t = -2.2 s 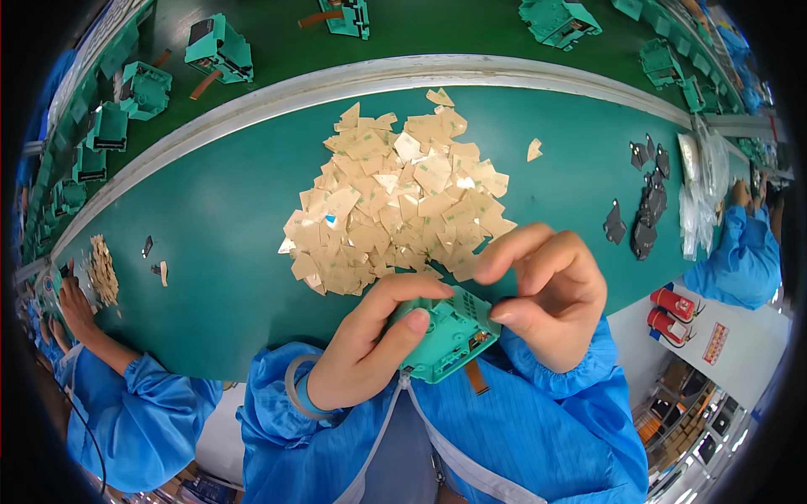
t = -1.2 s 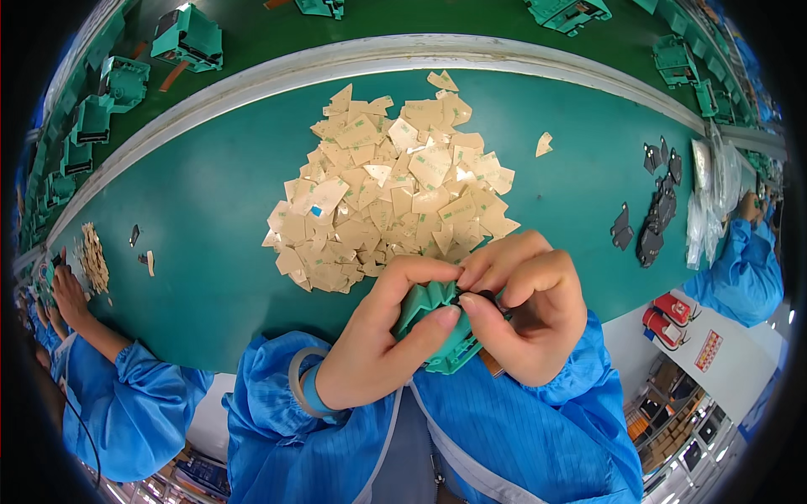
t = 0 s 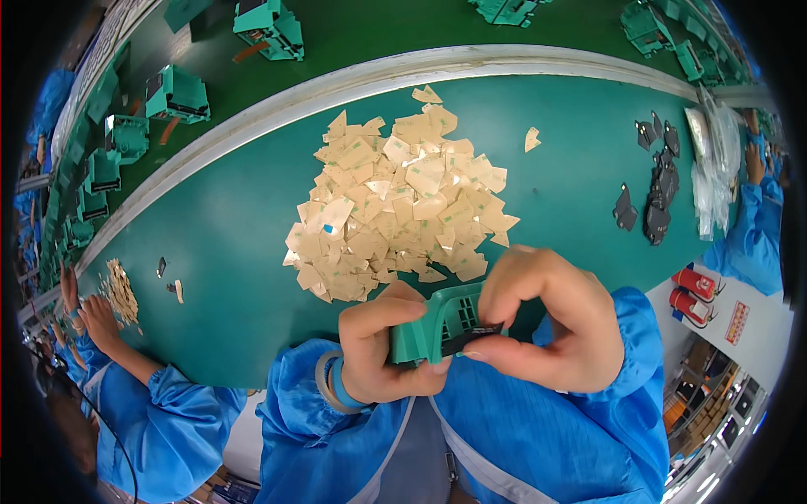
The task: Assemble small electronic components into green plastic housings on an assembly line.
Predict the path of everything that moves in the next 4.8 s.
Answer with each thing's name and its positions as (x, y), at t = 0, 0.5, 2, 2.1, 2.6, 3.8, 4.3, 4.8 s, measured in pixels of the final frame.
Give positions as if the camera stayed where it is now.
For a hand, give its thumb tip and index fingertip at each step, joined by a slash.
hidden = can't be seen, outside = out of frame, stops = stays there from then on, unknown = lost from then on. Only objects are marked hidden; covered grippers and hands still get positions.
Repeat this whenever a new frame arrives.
green plastic housing: (438, 325) (435, 318) (432, 316) (433, 315) (433, 319) (278, 20) (298, 13) (274, 21)
black adhesive component: (470, 336) (464, 320) (470, 323) (472, 322) (468, 319) hidden hidden hidden
left hand: (454, 356)/(419, 304) (448, 357)/(404, 310) (438, 367)/(419, 328) (441, 366)/(421, 328) (440, 367)/(450, 371) (276, 23)/(261, 5) (310, 34)/(295, 0) (216, 245)/(196, 186)
right hand: (476, 350)/(505, 319) (466, 335)/(489, 308) (470, 335)/(486, 318) (471, 334)/(486, 317) (478, 337)/(480, 277) (663, 239)/(684, 218) (634, 206)/(657, 176) (690, 100)/(697, 103)

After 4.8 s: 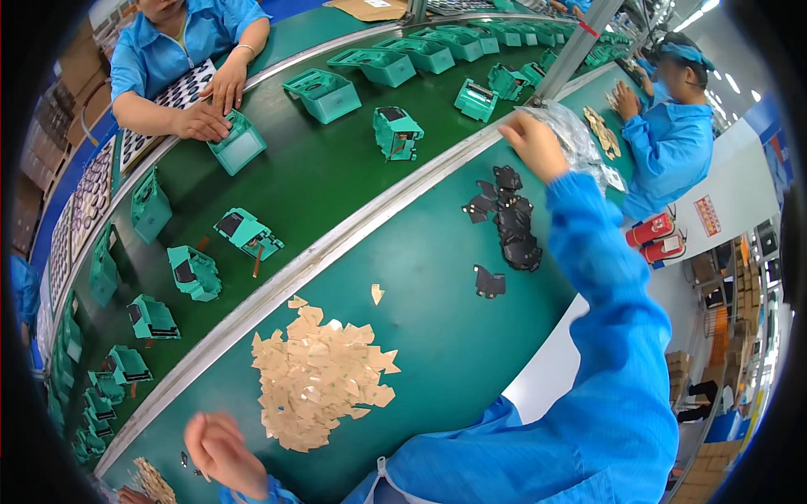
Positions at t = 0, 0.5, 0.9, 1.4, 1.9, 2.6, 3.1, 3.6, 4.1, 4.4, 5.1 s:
green plastic housing: (475, 100) (457, 112) (449, 118) stops
black adhesive component: hidden hidden hidden hidden (521, 260) (379, 404) (349, 402) (350, 401) (337, 396) (326, 392) (354, 394)
left hand: (219, 438)/(193, 407) (237, 442)/(206, 425) (261, 444)/(226, 422) (311, 452)/(307, 445) (337, 443)/(337, 439) (378, 421)/(371, 405) (361, 415)/(349, 408) (363, 415)/(352, 407) (342, 411)/(332, 406) (333, 408)/(318, 400) (358, 408)/(346, 391)
right hand: (504, 136)/(512, 130) (461, 128)/(462, 108) (504, 289)/(499, 270) (515, 273)/(510, 263) (516, 269)/(522, 264) (390, 407)/(368, 397) (368, 417)/(352, 401) (370, 409)/(354, 397) (369, 357)/(366, 352) (363, 382)/(343, 376) (363, 383)/(351, 381)

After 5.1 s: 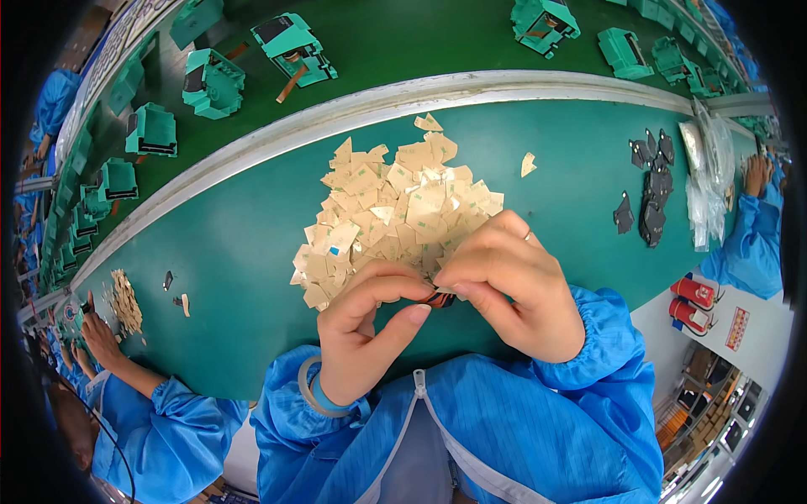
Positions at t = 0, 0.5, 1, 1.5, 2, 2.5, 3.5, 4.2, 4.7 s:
green plastic housing: (624, 53) (624, 53) (624, 53) (624, 53) (624, 53) (609, 52) (470, 331) (455, 307) (450, 305)
black adhesive component: (438, 297) (427, 299) (412, 302) (445, 345) hidden hidden (526, 283) (488, 259) (479, 262)
left hand: (426, 316)/(427, 289) (417, 312)/(415, 297) (419, 317)/(403, 288) (441, 349)/(384, 263) (404, 307)/(378, 276) (375, 295)/(343, 254) (463, 330)/(479, 287) (459, 298)/(454, 253) (455, 292)/(450, 252)
right hand: (458, 288)/(449, 280) (437, 313)/(441, 290) (479, 251)/(490, 242) (461, 346)/(440, 326) (614, 158)/(637, 90) (615, 72)/(627, 17) (524, 308)/(540, 247) (467, 279)/(492, 248) (461, 275)/(487, 251)

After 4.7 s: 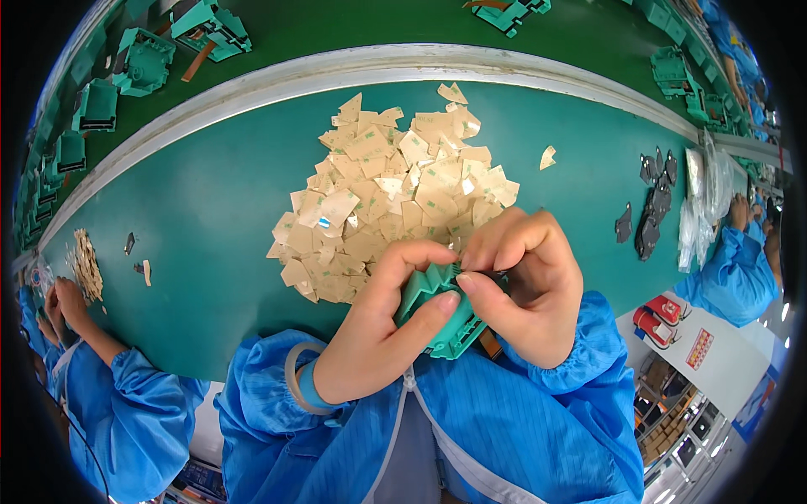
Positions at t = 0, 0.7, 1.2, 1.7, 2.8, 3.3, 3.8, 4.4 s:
green plastic housing: (441, 311) (436, 308) (425, 296) (417, 309) (413, 315) (412, 318) (412, 317) (420, 330)
black adhesive component: (484, 273) (477, 266) (464, 281) (461, 314) (458, 318) (458, 320) (458, 315) (446, 326)
left hand: (450, 300)/(450, 253) (444, 298)/(443, 261) (427, 308)/(422, 268) (431, 347)/(397, 284) (439, 365)/(397, 301) (440, 364)/(391, 308) (436, 371)/(409, 329) (435, 387)/(387, 336)
right hand: (460, 284)/(497, 264) (456, 281)/(485, 259) (466, 294)/(489, 266) (453, 331)/(477, 306) (451, 329)/(466, 309) (452, 330)/(466, 313) (456, 339)/(465, 298) (444, 352)/(413, 283)

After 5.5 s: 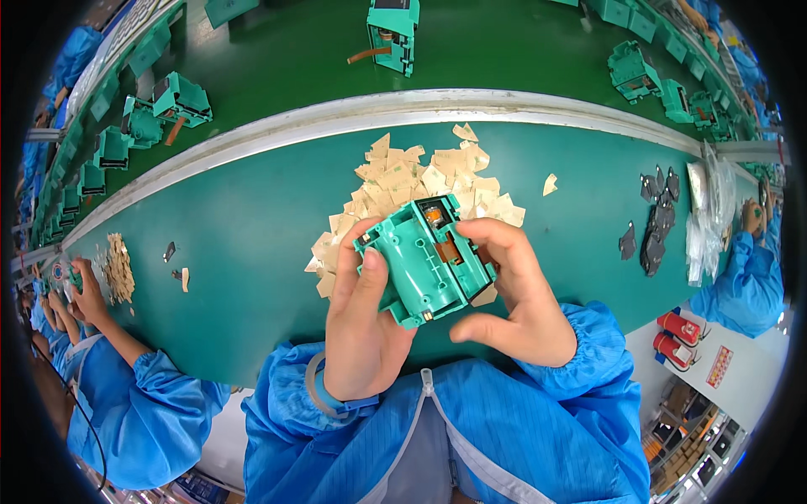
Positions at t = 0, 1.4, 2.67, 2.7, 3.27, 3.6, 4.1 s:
green plastic housing: (425, 260) (261, 36) stops
black adhesive component: (627, 242) (620, 241) (473, 275) (476, 274) (451, 278) stops
left hand: (371, 249)/(386, 216) (250, 209)/(241, 193) (465, 293)/(468, 278) (464, 292)/(468, 276) (452, 294)/(457, 280) stops
right hand: (444, 333)/(463, 227) (622, 252)/(629, 243) (483, 271)/(491, 259) (484, 268)/(493, 256) (469, 296)/(475, 271) (471, 290)/(476, 269) (475, 290)/(479, 272)

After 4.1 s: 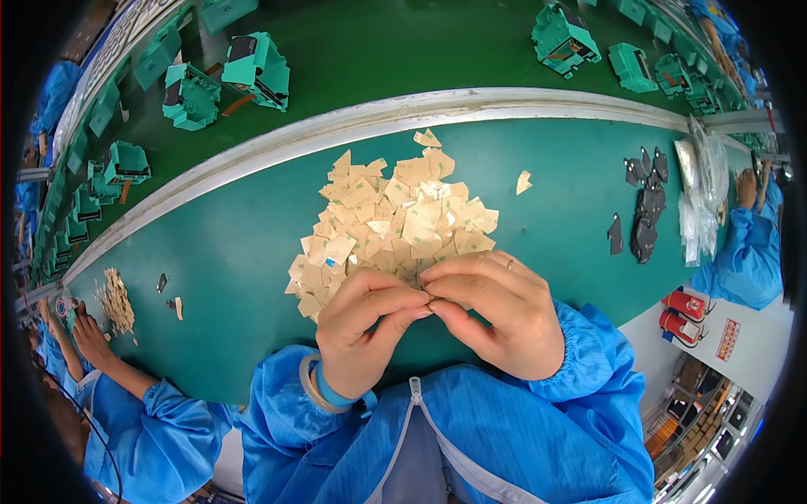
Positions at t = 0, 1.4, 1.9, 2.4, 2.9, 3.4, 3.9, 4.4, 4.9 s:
black adhesive component: (426, 296) (412, 270) (420, 278) (425, 290) (425, 280) (427, 298) (423, 278) (426, 280) (408, 311)
left hand: (424, 309)/(424, 297) (394, 286)/(391, 284) (427, 308)/(420, 279) (419, 313)/(418, 299) (423, 313)/(422, 301) (421, 315)/(422, 300) (419, 310)/(420, 296) (420, 310)/(422, 298) (393, 310)/(373, 294)
right hand: (444, 308)/(445, 292) (476, 251)/(491, 243) (454, 291)/(443, 278) (441, 307)/(437, 288) (445, 310)/(436, 294) (443, 300)/(436, 291) (443, 305)/(440, 290) (445, 303)/(451, 293) (471, 257)/(463, 245)

